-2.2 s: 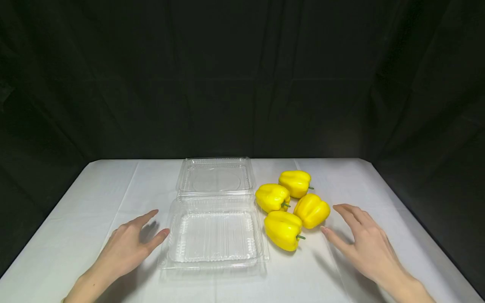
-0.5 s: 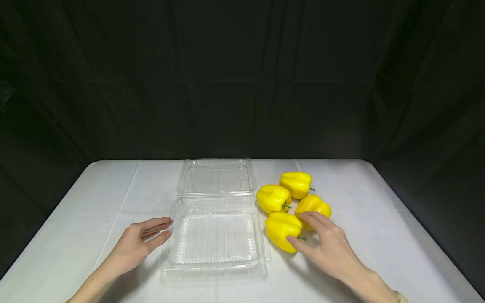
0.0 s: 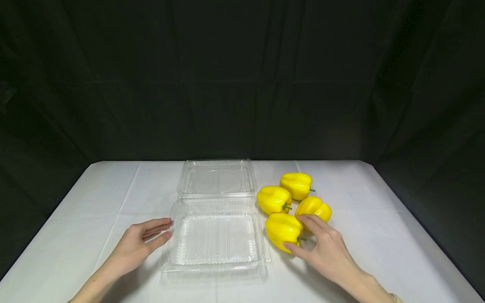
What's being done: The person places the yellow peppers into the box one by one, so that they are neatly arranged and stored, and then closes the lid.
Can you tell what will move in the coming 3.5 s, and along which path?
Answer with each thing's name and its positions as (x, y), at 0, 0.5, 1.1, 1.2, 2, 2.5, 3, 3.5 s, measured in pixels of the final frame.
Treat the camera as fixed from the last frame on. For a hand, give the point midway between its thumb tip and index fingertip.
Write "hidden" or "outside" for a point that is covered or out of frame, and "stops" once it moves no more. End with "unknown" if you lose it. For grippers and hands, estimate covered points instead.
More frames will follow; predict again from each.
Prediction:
yellow bell pepper: (284, 232) (284, 232) (287, 229) (287, 228) (287, 220) (282, 215) (273, 213) hidden
right hand: (297, 228) (297, 228) (301, 224) (302, 223) (302, 215) (299, 211) (290, 209) unknown

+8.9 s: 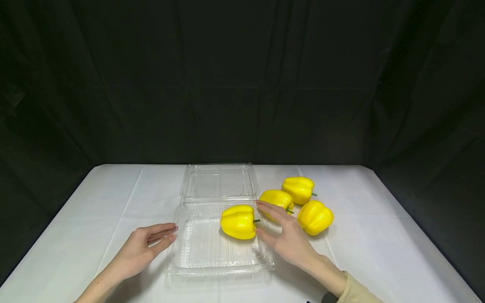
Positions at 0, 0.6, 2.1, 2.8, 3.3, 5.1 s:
right hand: (264, 214) (274, 216) (294, 214) (304, 211) (309, 207) (320, 208)

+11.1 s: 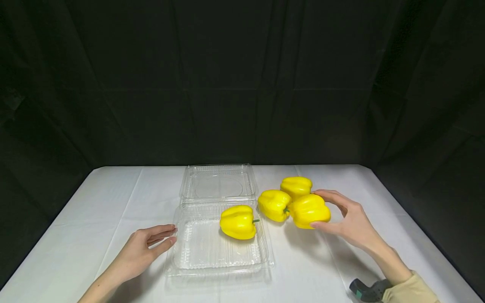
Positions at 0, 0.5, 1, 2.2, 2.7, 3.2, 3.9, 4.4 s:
yellow bell pepper: (309, 211) (306, 210) (300, 212) (288, 219) (281, 222) (272, 226) (261, 228) (257, 229)
right hand: (317, 205) (313, 203) (308, 205) (297, 211) (288, 214) (281, 219) (271, 221) (267, 223)

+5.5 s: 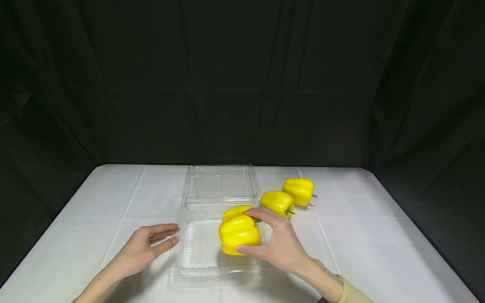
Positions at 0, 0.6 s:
yellow bell pepper: (239, 235) (227, 235)
right hand: (249, 227) (236, 228)

